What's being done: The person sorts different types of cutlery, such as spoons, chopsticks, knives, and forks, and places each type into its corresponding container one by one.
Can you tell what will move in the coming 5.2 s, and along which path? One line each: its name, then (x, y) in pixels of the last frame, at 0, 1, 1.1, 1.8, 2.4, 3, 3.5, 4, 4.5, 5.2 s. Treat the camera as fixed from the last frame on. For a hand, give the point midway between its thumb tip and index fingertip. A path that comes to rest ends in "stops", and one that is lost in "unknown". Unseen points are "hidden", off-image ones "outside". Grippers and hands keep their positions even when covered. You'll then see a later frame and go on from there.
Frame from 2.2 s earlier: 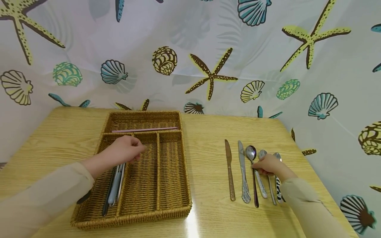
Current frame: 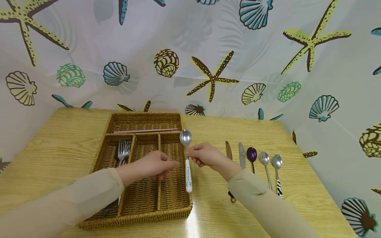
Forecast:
spoon with white handle: (188, 161) (154, 164) (151, 165) (151, 169) (151, 173) (149, 177) stops
spoon with cow-print handle: (278, 177) (278, 177) (278, 177) (278, 177) (278, 177) (278, 177) (278, 177) (272, 169) (268, 164) (229, 159)
left hand: (177, 166) (158, 172) (155, 172) (154, 177) (154, 179) (155, 165) (160, 164) (161, 165) (163, 165) (165, 165)
right hand: (189, 154) (183, 150) (184, 150) (189, 149) (202, 149) (243, 148) (276, 170) unknown

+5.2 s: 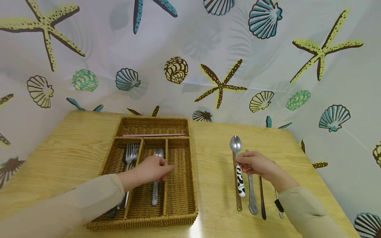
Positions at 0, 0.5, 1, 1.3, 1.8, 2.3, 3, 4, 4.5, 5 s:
spoon with cow-print handle: (239, 166) (219, 166) (189, 169) (178, 170) (160, 173) (146, 172) (153, 181) (158, 182) stops
left hand: (172, 169) (177, 171) (186, 174) (181, 174) (162, 177) (150, 175) (156, 181) (161, 168) (163, 162) (163, 166)
right hand: (235, 160) (217, 159) (190, 159) (180, 160) (188, 155) (194, 154) (196, 156) (259, 161) (272, 180) (269, 178)

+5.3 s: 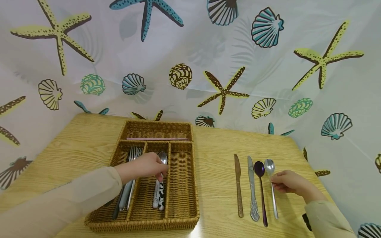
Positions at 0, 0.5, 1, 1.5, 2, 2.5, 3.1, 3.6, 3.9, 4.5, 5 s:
slim all-silver spoon: (273, 188) (251, 181) (232, 176) (216, 176) (203, 176) (188, 178) (158, 179) (156, 182) (157, 180) (149, 184) (149, 184)
left hand: (170, 170) (172, 173) (176, 174) (178, 174) (187, 180) (188, 182) (162, 181) (161, 181) (159, 182) (165, 173) (167, 160)
right hand: (267, 179) (245, 169) (228, 165) (214, 165) (202, 164) (188, 166) (195, 160) (201, 159) (211, 159) (258, 175) (259, 182)

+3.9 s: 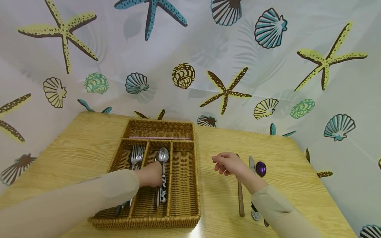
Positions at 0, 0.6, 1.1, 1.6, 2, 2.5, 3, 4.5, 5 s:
purple spoon: (261, 173) (261, 173) (260, 190) (261, 189) (254, 183) (235, 178) (219, 175) (170, 175) (156, 178)
left hand: (161, 181) (167, 171) (169, 158) (173, 159) (172, 159) (171, 161) (177, 165) (175, 176) (161, 179)
right hand: (213, 158) (260, 176) (260, 183) (258, 181) (250, 174) (232, 168) (217, 163) (186, 156) (195, 156)

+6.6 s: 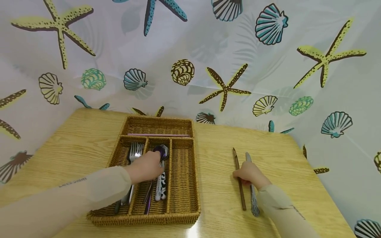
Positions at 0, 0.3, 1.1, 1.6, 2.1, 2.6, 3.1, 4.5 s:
copper table knife: (239, 178) (240, 175) (231, 170) (231, 168) (226, 167) (217, 166) (203, 168) (187, 181)
left hand: (164, 160) (165, 162) (174, 169) (180, 170) (186, 167) (193, 172) (198, 178) (188, 184)
right hand: (235, 174) (235, 171) (227, 164) (224, 162) (219, 161) (209, 160) (196, 161) (202, 156)

